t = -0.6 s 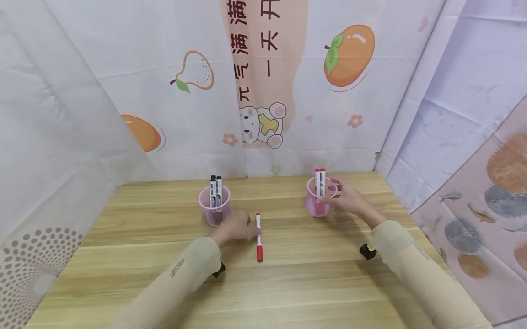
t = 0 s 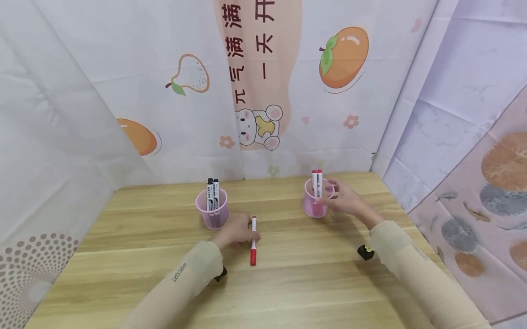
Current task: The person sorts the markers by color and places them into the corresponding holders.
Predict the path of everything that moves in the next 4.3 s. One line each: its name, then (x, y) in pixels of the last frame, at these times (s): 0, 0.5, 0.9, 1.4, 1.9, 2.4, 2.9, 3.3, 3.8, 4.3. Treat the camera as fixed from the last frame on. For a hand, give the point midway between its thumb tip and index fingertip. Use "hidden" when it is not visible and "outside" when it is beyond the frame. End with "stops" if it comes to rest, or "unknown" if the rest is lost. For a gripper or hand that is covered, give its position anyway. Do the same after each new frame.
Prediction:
white marker with red cap: (254, 241) (251, 239) (245, 233) (230, 238) (235, 227) (260, 206) (292, 197) (308, 189) (316, 175) (314, 168)
left hand: (253, 237) (253, 237) (249, 232) (236, 237) (240, 231) (265, 212) (293, 197) (310, 185) (316, 164) (315, 157)

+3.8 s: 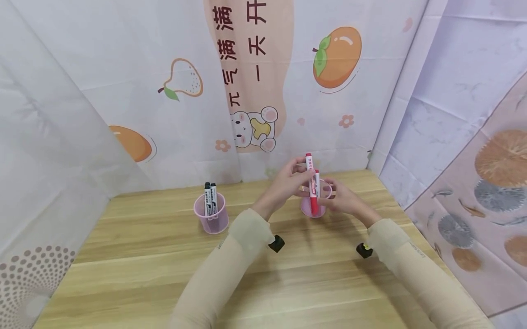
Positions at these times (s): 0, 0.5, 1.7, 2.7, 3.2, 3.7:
left hand: (313, 166) (311, 159) (314, 160) (315, 171) (316, 172) (316, 176)

